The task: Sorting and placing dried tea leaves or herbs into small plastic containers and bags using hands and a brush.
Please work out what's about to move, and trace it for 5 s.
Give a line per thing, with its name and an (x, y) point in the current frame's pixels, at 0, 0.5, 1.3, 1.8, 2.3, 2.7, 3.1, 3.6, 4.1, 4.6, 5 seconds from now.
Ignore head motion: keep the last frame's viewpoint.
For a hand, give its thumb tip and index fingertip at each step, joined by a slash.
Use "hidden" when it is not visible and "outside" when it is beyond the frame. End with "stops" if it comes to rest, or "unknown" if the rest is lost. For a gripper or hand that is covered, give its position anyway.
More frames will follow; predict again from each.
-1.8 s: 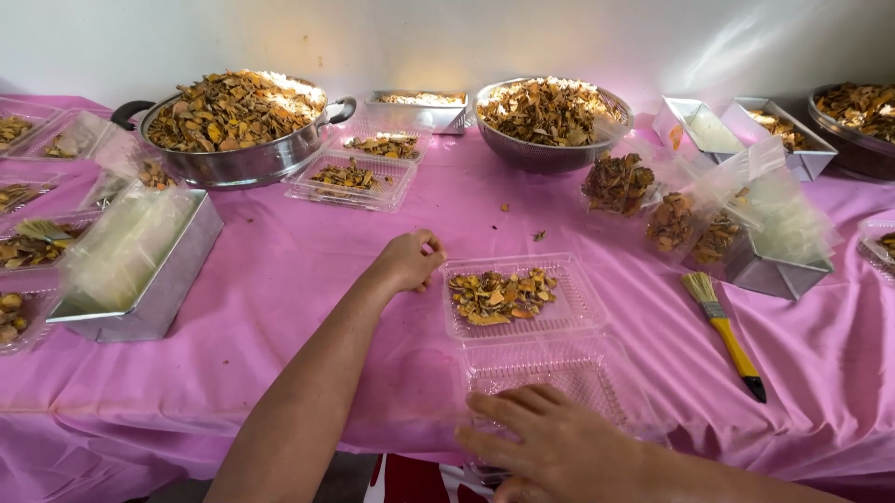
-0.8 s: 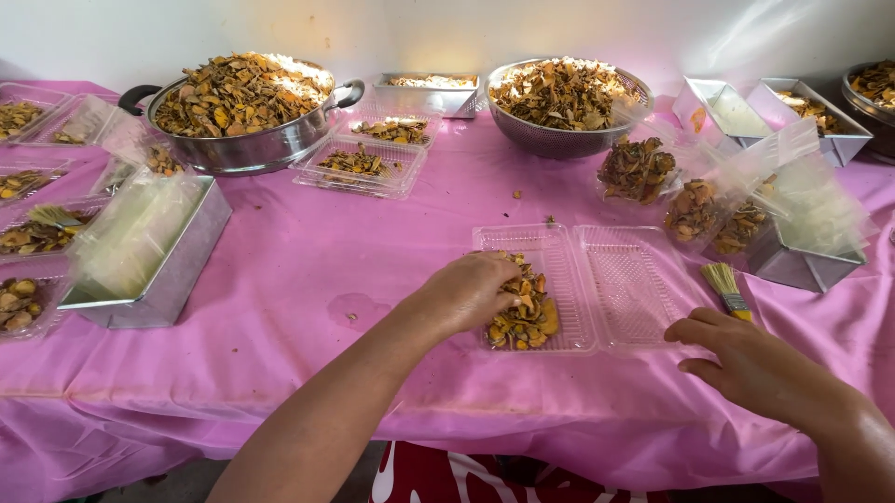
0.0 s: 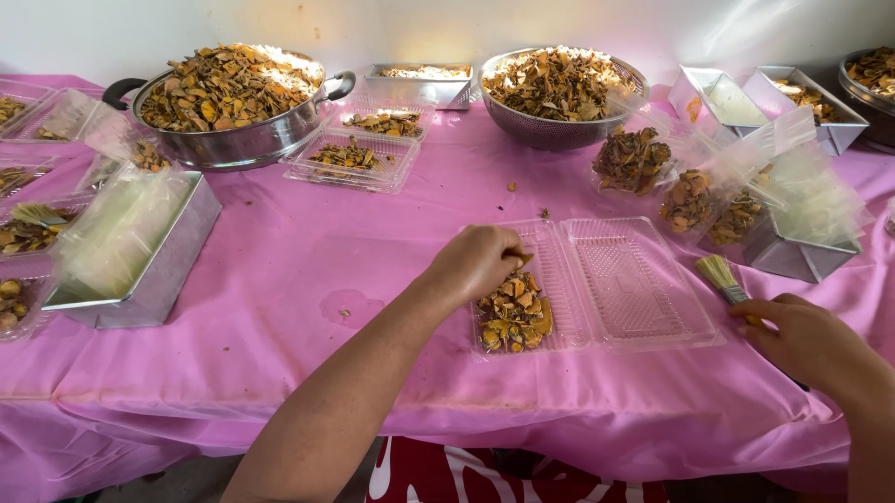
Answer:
yellow-handled paintbrush: (750, 316) (792, 211) (713, 160) (739, 165) (725, 196) (706, 226) (709, 219) (689, 244) (771, 173) (728, 198) (713, 212)
thin dark dried herb slice: (520, 258) (541, 212) (586, 230) (634, 299) stops
small yellow dried herb slice: hidden hidden hidden hidden (528, 260) (527, 243) (526, 243) (528, 255) (588, 232) (634, 276) (634, 276)
left hand: (522, 264)/(532, 257) (540, 217)/(542, 224) (579, 236)/(578, 236) (509, 277)/(526, 295) (532, 261)/(531, 246) (523, 248)/(516, 227) (523, 250)/(519, 220) (529, 263)/(531, 227) (586, 235)/(582, 210) (518, 305)/(521, 280) (488, 303)/(512, 299)
right hand: (740, 324)/(733, 312) (832, 212)/(783, 197) (674, 162)/(662, 156) (684, 163)/(671, 154) (635, 211)/(619, 202) (609, 239)/(595, 235) (614, 227)/(603, 224) (611, 254)/(594, 255) (692, 179)/(671, 170) (645, 204)/(629, 197) (634, 215)/(618, 209)

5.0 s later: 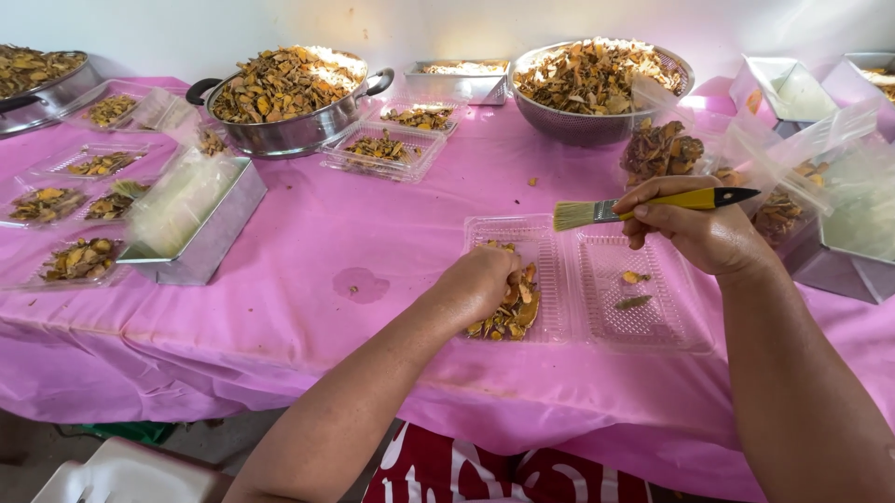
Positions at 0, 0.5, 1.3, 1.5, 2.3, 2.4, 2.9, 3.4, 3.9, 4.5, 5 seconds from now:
yellow-handled paintbrush: (654, 205) (613, 252) (683, 182) (667, 188) (605, 257) (608, 242) (603, 244) (670, 192) (639, 209) (608, 238) (606, 238)
orange dried herb slice: hidden (521, 249) (624, 288) stops
small tan dried herb slice: hidden hidden hidden hidden (508, 262) (507, 253) (513, 245) (574, 280) stops
left hand: (485, 295)/(511, 294) (523, 250)/(513, 245) (603, 261)/(629, 246) (510, 295)/(522, 289) (517, 260)/(523, 249) (507, 259)/(519, 242) (517, 238)/(513, 222) (583, 252)/(597, 259) (485, 285)/(520, 297) (512, 259)/(514, 250) (511, 248)/(509, 238)
right hand: (635, 214)/(620, 207) (597, 271)/(579, 274) (665, 185)/(646, 182) (646, 195)/(630, 188) (587, 274)/(570, 272) (586, 256)/(570, 250) (588, 263)/(570, 252) (647, 196)/(631, 189) (612, 215)/(600, 212) (590, 250)/(574, 243) (585, 256)/(572, 241)

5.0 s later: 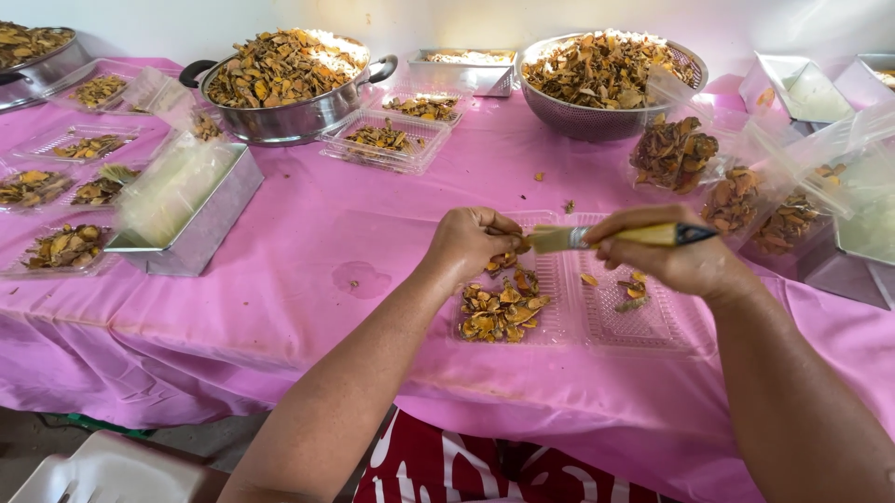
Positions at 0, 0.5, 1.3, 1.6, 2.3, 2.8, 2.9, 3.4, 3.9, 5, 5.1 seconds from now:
yellow-handled paintbrush: (622, 236) (689, 186) (666, 203) (606, 247) (623, 227) (678, 187) (678, 186) (661, 196) (629, 245) (649, 203) (678, 184)
pinch of dried herb slices: (509, 254) (633, 289) (633, 289) hidden hidden hidden hidden hidden hidden hidden hidden
yellow-brown dried herb slice: hidden hidden hidden (510, 251) (512, 245) (624, 313) stops
large yellow dried herb slice: hidden hidden hidden hidden hidden hidden hidden (534, 289) (525, 247) (523, 237) (531, 237)
left hand: (521, 244)/(520, 233) (612, 254)/(640, 250) (496, 286)/(527, 264) (514, 259)/(523, 226) (517, 247)/(513, 220) (622, 279)/(665, 259) (609, 285)/(643, 285) (501, 305)/(504, 312) (523, 266)/(519, 249) (517, 253)/(521, 242) (523, 254)/(525, 241)
right hand: (600, 254)/(586, 238) (665, 190)/(652, 180) (640, 206)/(624, 201) (585, 260)/(572, 256) (605, 236)/(586, 227) (657, 188)/(639, 180) (656, 187)/(639, 178) (635, 199)/(622, 191) (612, 261)/(590, 248) (638, 213)/(618, 204) (663, 190)/(645, 176)

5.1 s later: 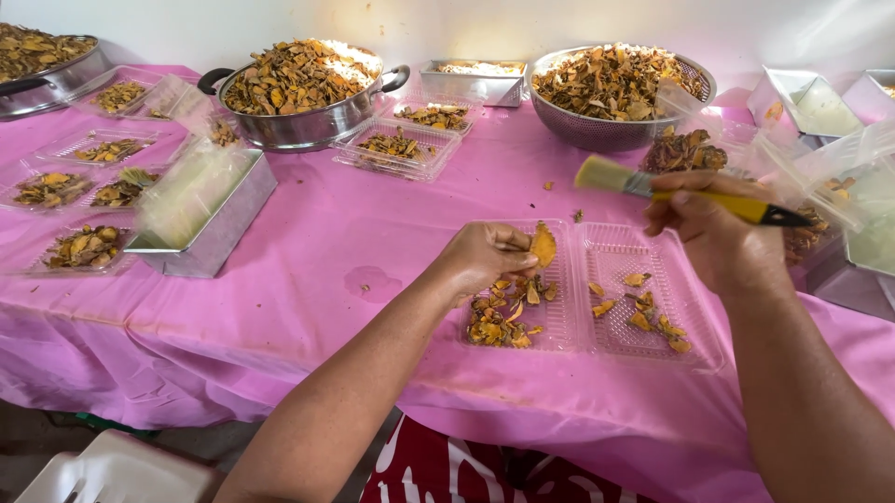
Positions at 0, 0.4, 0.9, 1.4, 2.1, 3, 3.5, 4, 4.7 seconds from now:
yellow-handled paintbrush: (691, 196) (728, 180) (696, 193) (615, 266) (639, 220) (687, 195) (676, 199) stops
large yellow dried herb slice: (543, 246) (648, 294) stops
narrow yellow dried herb slice: hidden hidden hidden (522, 245) (522, 253) (632, 319) stops
left hand: (534, 263)/(537, 250) (593, 279)/(614, 293) (489, 300)/(520, 294) (518, 263)/(518, 251) (521, 273)/(523, 261) (500, 284)/(511, 293) (488, 278)/(497, 283) (489, 285)/(498, 288) (503, 324)/(505, 288)
right hand: (676, 201)/(658, 187) (709, 180)/(694, 170) (675, 193)/(659, 183) (596, 281)/(580, 275) (615, 229)/(603, 217) (664, 193)/(648, 187) (655, 200)/(640, 192) stops

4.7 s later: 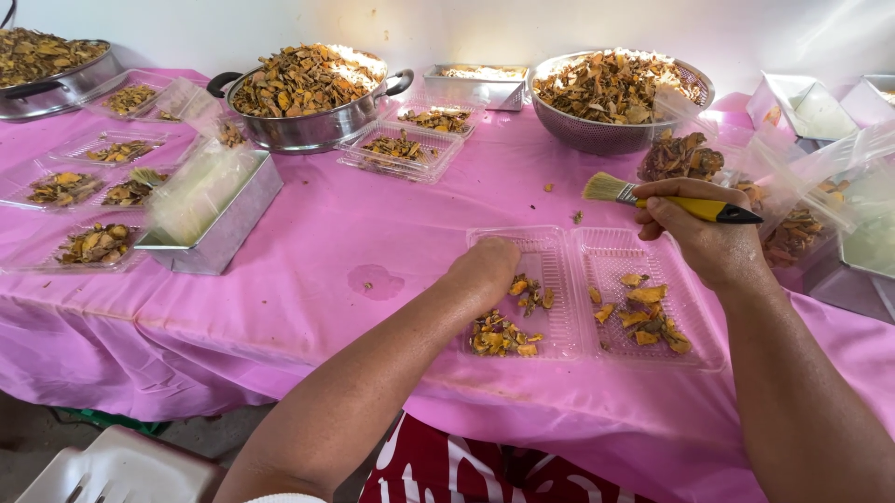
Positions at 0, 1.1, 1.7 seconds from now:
small dried herb bits: hidden (534, 252) (610, 259)
left hand: (504, 322)/(506, 287) (533, 250)/(537, 236) (608, 265)/(632, 245)

